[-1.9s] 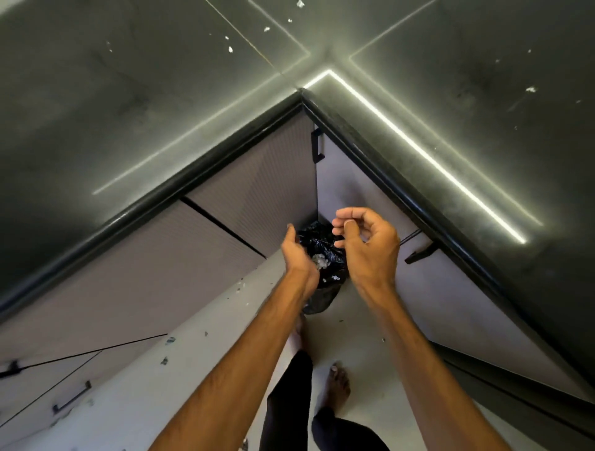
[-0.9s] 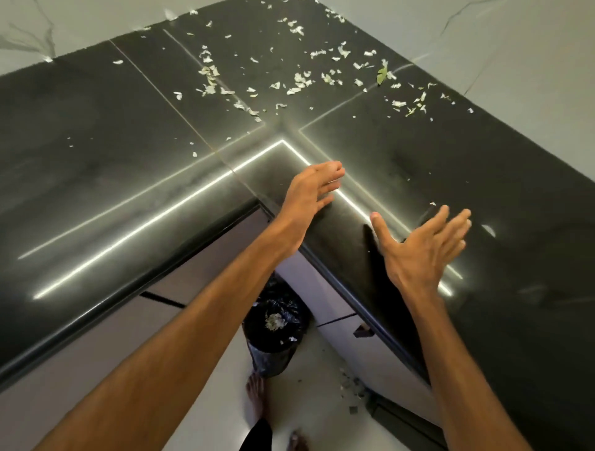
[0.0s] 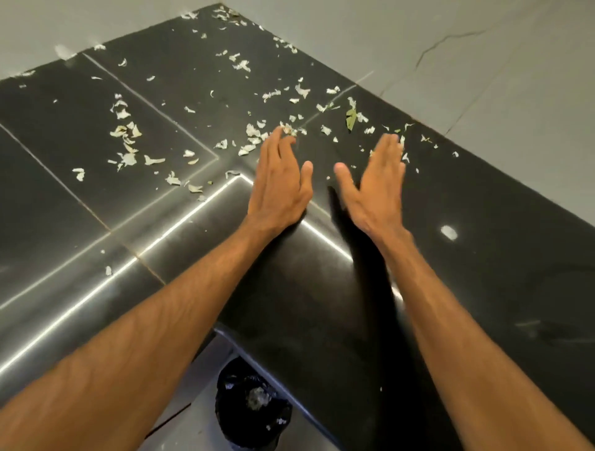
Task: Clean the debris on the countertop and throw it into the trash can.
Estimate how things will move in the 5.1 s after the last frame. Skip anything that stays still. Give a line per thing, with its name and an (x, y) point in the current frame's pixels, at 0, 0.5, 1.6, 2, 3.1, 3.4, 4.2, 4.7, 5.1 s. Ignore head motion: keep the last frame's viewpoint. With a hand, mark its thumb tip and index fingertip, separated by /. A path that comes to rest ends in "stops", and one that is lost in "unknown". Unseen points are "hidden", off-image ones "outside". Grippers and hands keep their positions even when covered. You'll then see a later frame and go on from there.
white and green vegetable scraps: (339, 121) (344, 117) (313, 126) (305, 133) (304, 142) (307, 143) (338, 140) (329, 141) (320, 140)
left hand: (308, 161)/(295, 141) (314, 158)/(283, 135) (309, 158)/(279, 137) (304, 157)/(274, 137) (279, 147)/(245, 132) (277, 146)/(244, 138) (235, 149)/(226, 128) (261, 144)/(254, 125) (266, 145)/(262, 127)
right hand: (342, 167)/(390, 137) (348, 141)/(383, 131) (315, 130)/(329, 100) (305, 104)/(312, 89) (246, 127)/(247, 118) (283, 153)/(292, 151) (275, 169)/(272, 168) (334, 139)/(334, 129) (310, 149)/(351, 129)

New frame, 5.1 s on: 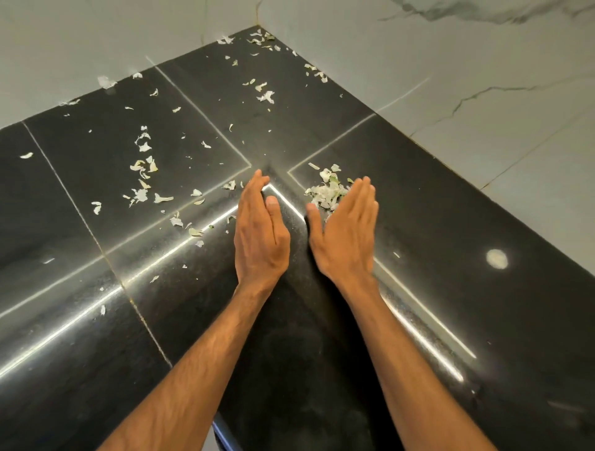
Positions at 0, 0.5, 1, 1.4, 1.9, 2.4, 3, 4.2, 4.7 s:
white and green vegetable scraps: (328, 191) (315, 194) (326, 224) (331, 225) (325, 229) (334, 229) (336, 220) (330, 233) (346, 229)
left hand: (267, 197)/(267, 176) (274, 196)/(273, 177) (274, 199)/(278, 184) (276, 199)/(281, 187) (277, 198)/(283, 187) (271, 199)/(274, 186) (277, 198)/(278, 188) (257, 204)/(262, 195) (277, 224)/(306, 217)
right hand: (314, 201)/(365, 181) (299, 160)/(300, 159) (322, 195)/(322, 193) (333, 182)/(327, 172) (329, 230)/(341, 202) (322, 222)/(329, 212) (314, 231)/(340, 184) (363, 255)/(345, 251) (345, 227)/(343, 211)

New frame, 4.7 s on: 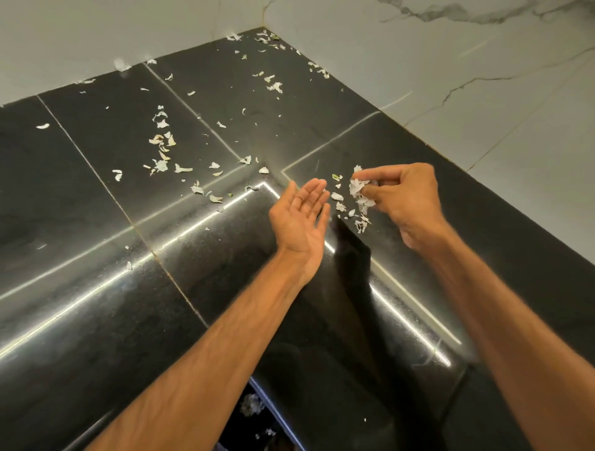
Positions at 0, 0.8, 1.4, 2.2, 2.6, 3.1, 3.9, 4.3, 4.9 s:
white and green vegetable scraps: (360, 191) (316, 210) (300, 208) (279, 204) (289, 207) (292, 207) (294, 215) (293, 223) (316, 232)
left hand: (298, 186)/(322, 183) (307, 190)/(326, 180) (294, 191)/(308, 175) (272, 188)/(288, 170) (281, 190)/(297, 173) (285, 191)/(301, 173) (289, 198)/(304, 180) (289, 204)/(306, 188) (310, 214)/(334, 202)
right hand: (359, 189)/(358, 174) (340, 224)/(323, 186) (381, 216)/(411, 201) (339, 187)/(345, 170) (326, 207)/(331, 208) (328, 231)/(376, 200) (357, 234)/(350, 234) (359, 224)/(342, 218) (337, 219)/(324, 210)

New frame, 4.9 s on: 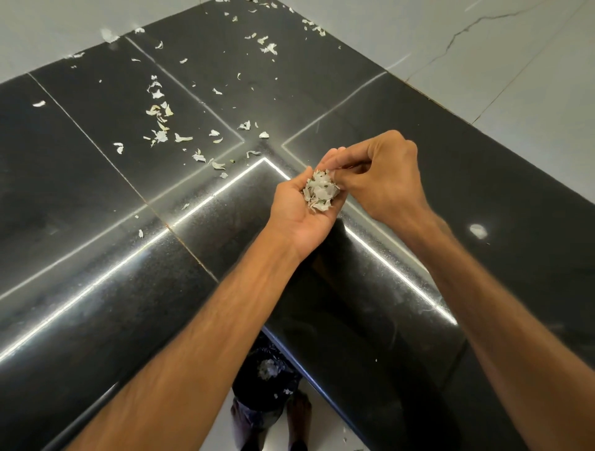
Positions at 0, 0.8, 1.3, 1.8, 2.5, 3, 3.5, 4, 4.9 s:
white and green vegetable scraps: (320, 191) (314, 185) (303, 181) (290, 179) (294, 181) (287, 190) (297, 201) (273, 216) (238, 435)
left hand: (313, 173)/(336, 159) (308, 170)/(331, 154) (297, 167)/(316, 149) (283, 167)/(301, 148) (288, 166)/(306, 148) (285, 172)/(304, 158) (292, 180)/(315, 173) (267, 195)/(286, 183) (237, 425)/(252, 422)
right hand: (340, 174)/(327, 164) (348, 155)/(340, 148) (363, 202)/(381, 175) (380, 202)/(372, 176) (341, 185)/(333, 184) (328, 186)/(328, 176) (313, 185)/(301, 172) (311, 196)/(304, 188) (277, 447)/(267, 443)

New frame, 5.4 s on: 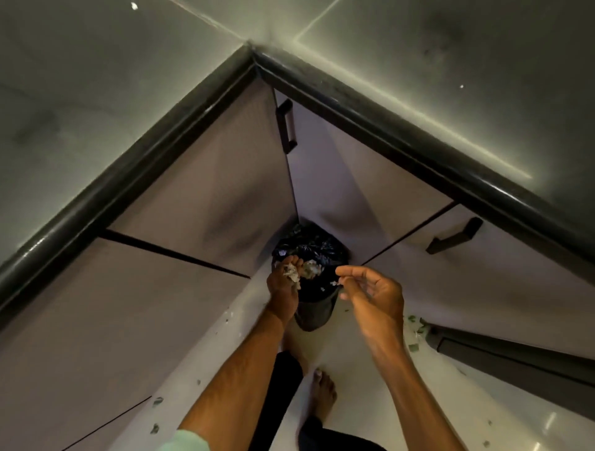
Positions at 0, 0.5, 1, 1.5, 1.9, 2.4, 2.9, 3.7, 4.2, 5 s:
white and green vegetable scraps: (292, 273) (308, 268) (308, 268) (308, 268) (308, 268) hidden hidden hidden hidden hidden
left hand: (284, 268)/(292, 260) (289, 246)/(290, 253) (256, 217)/(251, 148) outside outside outside outside outside outside outside
right hand: (346, 281)/(339, 273) (349, 272)/(340, 265) (294, 173)/(267, 153) outside outside outside outside outside outside outside

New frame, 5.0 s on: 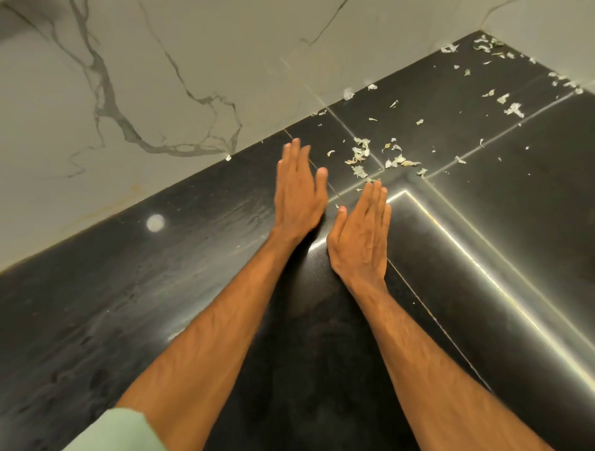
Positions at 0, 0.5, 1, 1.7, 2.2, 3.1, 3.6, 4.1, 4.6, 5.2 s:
white vegetable scraps: (370, 158) (370, 158) (381, 149) (377, 156) (398, 146) (399, 143) (393, 147) stops
left hand: (320, 169)/(302, 147) (272, 151)/(229, 161) (368, 151)/(356, 133) (305, 144)/(316, 139) (319, 146)/(317, 137) (320, 147)/(306, 136) (321, 147)/(305, 137) (325, 148)/(300, 139) (325, 148)/(299, 140) (324, 147)/(295, 139)
right hand: (345, 210)/(376, 185) (373, 193)/(400, 166) (382, 191)/(402, 164) (336, 238)/(316, 207) (353, 179)/(360, 143) (414, 144)/(450, 129) (370, 126)/(387, 110) (355, 110)/(357, 123) (354, 114)/(357, 119) (322, 129)/(321, 116)

